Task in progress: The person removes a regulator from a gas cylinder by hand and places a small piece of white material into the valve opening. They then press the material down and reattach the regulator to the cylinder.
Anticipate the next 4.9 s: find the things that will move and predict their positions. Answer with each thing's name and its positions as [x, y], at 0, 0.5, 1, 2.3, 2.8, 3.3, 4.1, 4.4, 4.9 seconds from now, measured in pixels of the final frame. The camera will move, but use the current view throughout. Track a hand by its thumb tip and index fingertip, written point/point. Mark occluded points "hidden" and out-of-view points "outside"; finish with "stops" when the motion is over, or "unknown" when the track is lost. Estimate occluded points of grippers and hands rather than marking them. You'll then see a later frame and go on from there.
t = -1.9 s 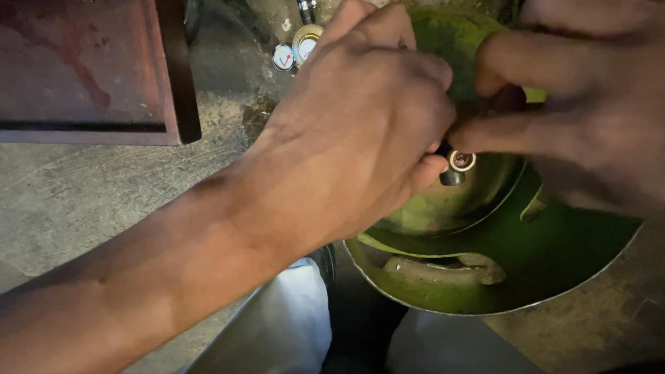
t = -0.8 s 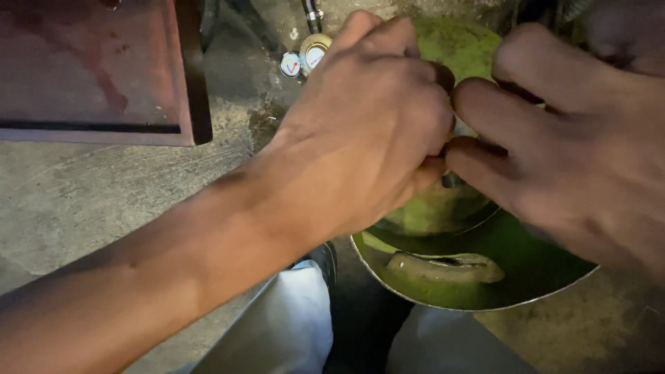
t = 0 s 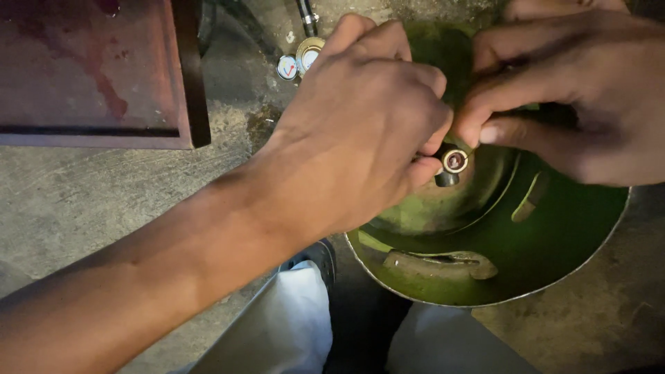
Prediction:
left hand: [429, 173]/[413, 154] [434, 164]/[429, 169] [452, 152]/[429, 159] [417, 165]/[402, 118] [406, 137]/[393, 149] [408, 149]/[386, 144] [403, 142]/[384, 144] [403, 151]/[380, 149] [404, 148]/[380, 149]
right hand: [479, 140]/[467, 136] [526, 103]/[515, 101] [525, 111]/[511, 106] [528, 155]/[472, 138] [519, 135]/[489, 123] [521, 161]/[458, 144] [522, 168]/[461, 142] [535, 170]/[469, 139] [524, 170]/[460, 138]

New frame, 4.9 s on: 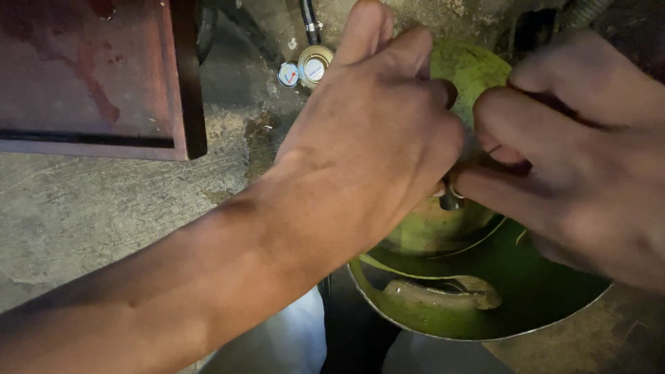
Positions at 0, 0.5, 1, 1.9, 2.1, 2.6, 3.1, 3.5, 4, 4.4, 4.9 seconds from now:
small white strip of material: [464, 190] [466, 193] [477, 192] [510, 91] [546, 103] [545, 127] hidden hidden hidden hidden hidden
thin black wire: hidden hidden hidden hidden [588, 172] [597, 186] [599, 192] [593, 193] [594, 187] [583, 192] [586, 183]
left hand: [421, 171]/[396, 171] [438, 166]/[418, 160] [456, 227]/[467, 148] [509, 101]/[547, 54] [520, 105]/[565, 46] [533, 134]/[565, 56] [537, 143]/[567, 58] [533, 148]/[550, 16] [515, 147]/outside [523, 132]/outside [546, 134]/outside
right hand: [541, 200]/[477, 164] [491, 180]/[475, 168] [506, 173]/[502, 164] [543, 147]/[591, 77] [528, 157]/[573, 89] [542, 146]/[566, 110] [543, 142]/[565, 123] [542, 146]/[559, 126] [541, 142]/[547, 123] [529, 135]/[553, 120] [533, 133]/[562, 116]

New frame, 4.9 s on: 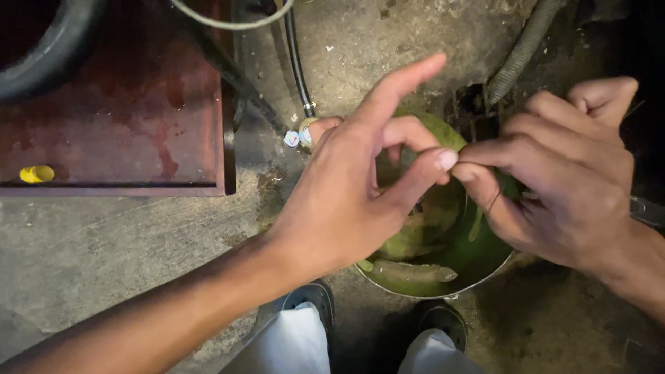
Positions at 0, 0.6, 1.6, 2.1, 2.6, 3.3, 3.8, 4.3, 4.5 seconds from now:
left hand: [448, 168]/[436, 57] [444, 187]/[412, 92] [440, 180]/[400, 56] [442, 181]/[418, 100] [442, 169]/[423, 83] [440, 169]/[407, 73] [438, 181]/[441, 167] [439, 180]/[441, 169] [440, 173]/[441, 165]
right hand: [454, 171]/[470, 159] [457, 179]/[472, 169] [463, 173]/[474, 165] [462, 175]/[475, 169] [455, 173]/[469, 166] [464, 183]/[472, 165] [466, 182]/[471, 168] [461, 183]/[468, 163] [460, 185]/[468, 161]

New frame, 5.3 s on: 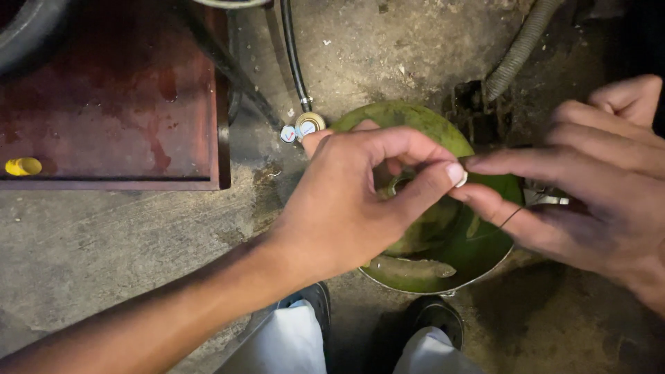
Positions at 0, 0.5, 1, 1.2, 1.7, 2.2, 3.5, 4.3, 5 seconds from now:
small white strip of material: [462, 180] [467, 178] [469, 179] [471, 177] [469, 185] [467, 198] [460, 208] [454, 207] [461, 220]
thin black wire: [510, 217] [509, 220] [519, 223] [521, 222] [526, 225] [532, 231] [527, 236] [521, 234] [528, 238]
left hand: [453, 186]/[456, 177] [452, 179]/[458, 169] [445, 182]/[462, 152] [453, 189]/[467, 158] [453, 197]/[462, 154] [455, 215]/[465, 162] [453, 220]/[478, 130] [449, 216]/[478, 145] [443, 221]/[472, 127]
right hand: [467, 198]/[478, 164] [469, 195]/[478, 164] [472, 200]/[490, 168] [474, 195]/[488, 165] [469, 196]/[492, 171] [467, 212]/[490, 188] [460, 235]/[477, 197] [455, 226]/[472, 201] [453, 234]/[470, 214]

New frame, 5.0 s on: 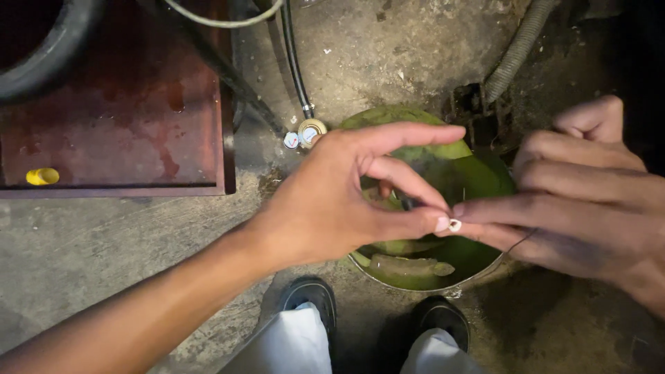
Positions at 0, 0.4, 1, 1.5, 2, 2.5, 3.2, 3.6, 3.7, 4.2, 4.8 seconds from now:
small white strip of material: [454, 224] [447, 224] [451, 217] [449, 228] [462, 220] [462, 215] [461, 218] [468, 214] [476, 209] stops
thin black wire: [521, 241] [516, 243] [518, 240] [523, 253] [538, 250] [540, 245] [544, 251] [554, 254] [560, 249] [559, 254] [544, 249]
left hand: [435, 226]/[461, 133] [430, 233]/[456, 131] [435, 238]/[462, 129] [439, 245]/[455, 129] [448, 227]/[446, 120] [448, 219]/[447, 119] [447, 233]/[456, 119] [453, 227]/[451, 117] [453, 217]/[451, 110] [453, 218]/[451, 118] [451, 212]/[456, 117]
right hand: [448, 239]/[462, 218] [444, 241]/[459, 217] [452, 234]/[460, 207] [453, 241]/[456, 224] [459, 237]/[467, 214] [465, 231]/[472, 204] [469, 237]/[474, 217] [472, 231]/[482, 216] [477, 227]/[487, 208] [468, 230]/[492, 217] [467, 221]/[483, 200]

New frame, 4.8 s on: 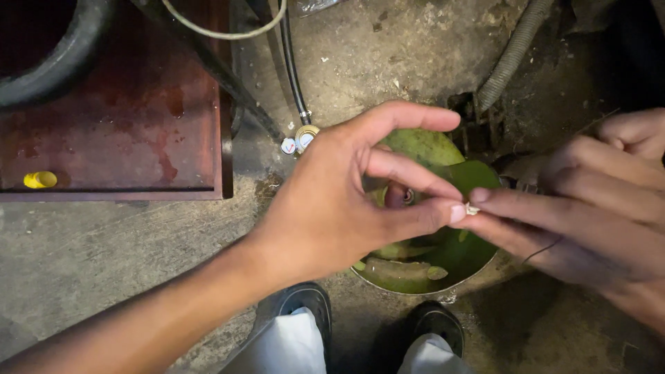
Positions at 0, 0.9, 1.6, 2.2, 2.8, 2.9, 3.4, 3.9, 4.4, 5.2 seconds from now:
small white strip of material: [472, 210] [461, 203] [475, 191] [477, 198] [477, 200] [481, 198] [494, 195] [507, 179] [498, 182] [488, 191]
thin black wire: [541, 251] hidden [538, 236] [532, 238] [538, 231] [539, 229] [544, 223] [556, 219] [550, 217] [544, 213]
left hand: [451, 216]/[454, 123] [451, 215]/[466, 108] [465, 194]/[459, 186] [470, 191]/[455, 217] [469, 188]/[443, 228] [473, 171]/[451, 244] [487, 204]/[491, 190] [486, 182]/[488, 176] [481, 181]/[476, 182] [463, 194]/[485, 164]
right hand: [465, 224]/[481, 204] [474, 220]/[484, 195] [480, 208]/[490, 186] [483, 200]/[488, 193] [492, 194]/[496, 198] [490, 189]/[505, 193] [490, 185]/[509, 182] [501, 180]/[517, 184] [482, 189]/[504, 187] [501, 168]/[520, 171]

